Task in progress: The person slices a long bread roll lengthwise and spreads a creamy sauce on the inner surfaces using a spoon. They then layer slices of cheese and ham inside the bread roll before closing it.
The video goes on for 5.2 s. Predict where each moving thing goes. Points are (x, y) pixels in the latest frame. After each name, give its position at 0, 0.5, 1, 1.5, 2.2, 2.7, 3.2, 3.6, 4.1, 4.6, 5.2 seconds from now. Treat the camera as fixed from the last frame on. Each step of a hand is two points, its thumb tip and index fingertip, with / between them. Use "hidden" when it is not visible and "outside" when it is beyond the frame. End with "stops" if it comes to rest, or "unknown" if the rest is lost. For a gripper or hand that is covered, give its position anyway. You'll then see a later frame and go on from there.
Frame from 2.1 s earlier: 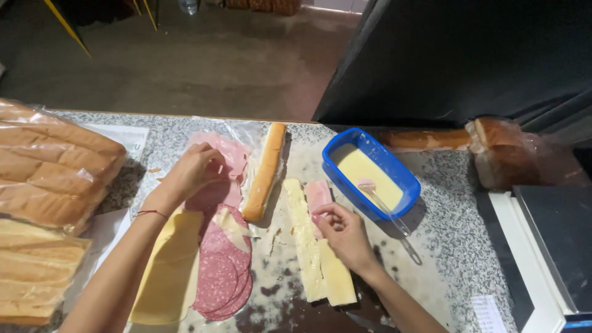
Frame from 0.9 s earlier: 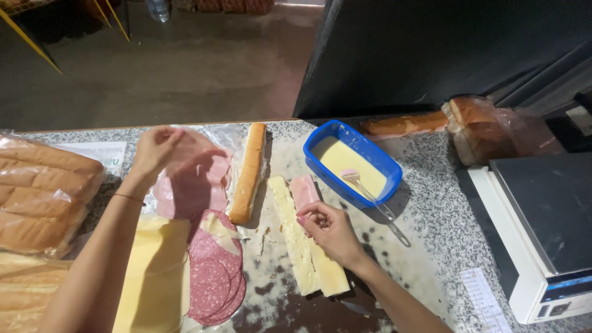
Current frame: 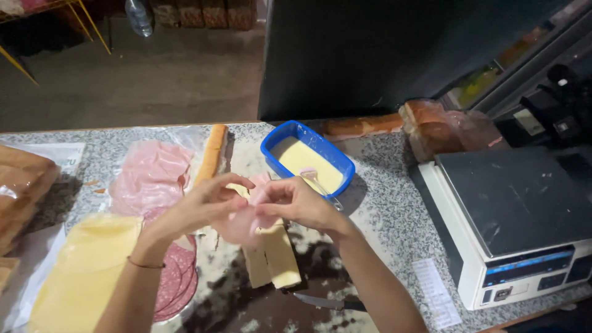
pink ham slice: (244, 220) (272, 192) (272, 183) (271, 181) (267, 200) (278, 246) (277, 249) (279, 249) (279, 249) (279, 249) hidden
sauce-spread top half of bread roll: (254, 252) (254, 252) (254, 252) (254, 252) (254, 252) (254, 252) (254, 252) (254, 252) (247, 227) (239, 227) (270, 217)
left hand: (246, 199)/(256, 187) (228, 181)/(250, 169) (256, 195)/(251, 175) (246, 190)/(245, 181) (237, 187)/(240, 186) (276, 223)/(276, 216) (273, 226)/(278, 215) (251, 226)/(253, 221) (270, 279)/(234, 250) (257, 286)/(223, 265) (293, 283)/(300, 267)
right hand: (251, 211)/(251, 208) (285, 184)/(283, 175) (290, 175)/(296, 161) (294, 173)/(290, 165) (290, 185)/(289, 179) (292, 270)/(296, 270) (286, 277)/(292, 278) (300, 248)/(298, 249) (233, 172)/(237, 177) (223, 162)/(234, 169) (249, 173)/(241, 164)

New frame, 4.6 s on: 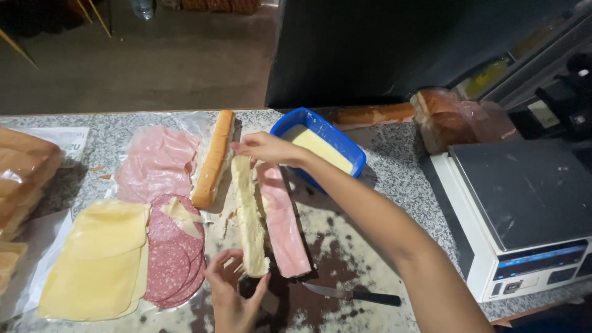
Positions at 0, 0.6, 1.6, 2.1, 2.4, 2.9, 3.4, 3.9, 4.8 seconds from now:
sauce-spread top half of bread roll: (248, 216) (281, 206) (282, 217) (282, 220) (286, 218) (286, 226) (277, 219) (301, 188) (392, 131)
bottom half of bread roll with cheese and ham: (281, 220) (281, 220) (281, 220) (281, 220) (279, 221) (276, 223) (274, 225) (295, 192) (393, 135)
left hand: (266, 276)/(232, 254) (303, 274)/(311, 258) (293, 274)/(296, 245) (319, 284)/(297, 242) (327, 279)/(290, 239) (322, 277)/(291, 238) (296, 261)/(250, 230) (294, 244)/(257, 208) (371, 134)/(354, 115)
right hand: (233, 151)/(244, 158) (259, 162)/(250, 152) (241, 184)/(255, 147) (240, 188)/(255, 146) (241, 207)/(258, 166) (245, 198)/(261, 162) (253, 173)/(268, 155) (313, 138)/(314, 110) (426, 105)/(428, 103)

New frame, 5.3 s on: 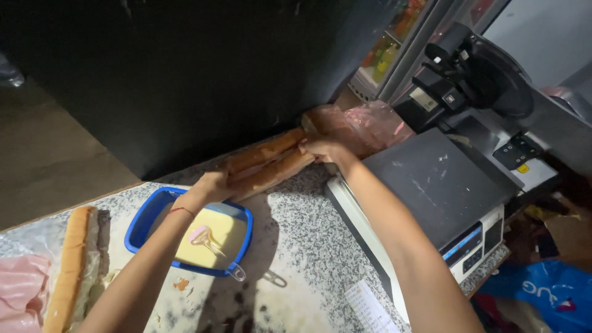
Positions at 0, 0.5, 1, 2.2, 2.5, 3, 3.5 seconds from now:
sauce-spread top half of bread roll: (272, 173) (266, 176) (254, 188) stops
bottom half of bread roll with cheese and ham: (273, 178) (268, 180) (256, 195) stops
long uncut bread roll: (72, 271) (72, 271) (79, 274) outside outside outside outside
black-handled knife: outside outside outside (126, 313) (109, 327) (112, 322) (115, 301)
left hand: (245, 194)/(232, 173) (228, 195)/(219, 182) (87, 262)/(53, 270) outside/(54, 324) outside outside outside/(43, 319)
right hand: (293, 147)/(303, 142) (295, 152)/(291, 135) (228, 327)/(229, 313) outside/(121, 311) outside outside (132, 325)/(119, 296)

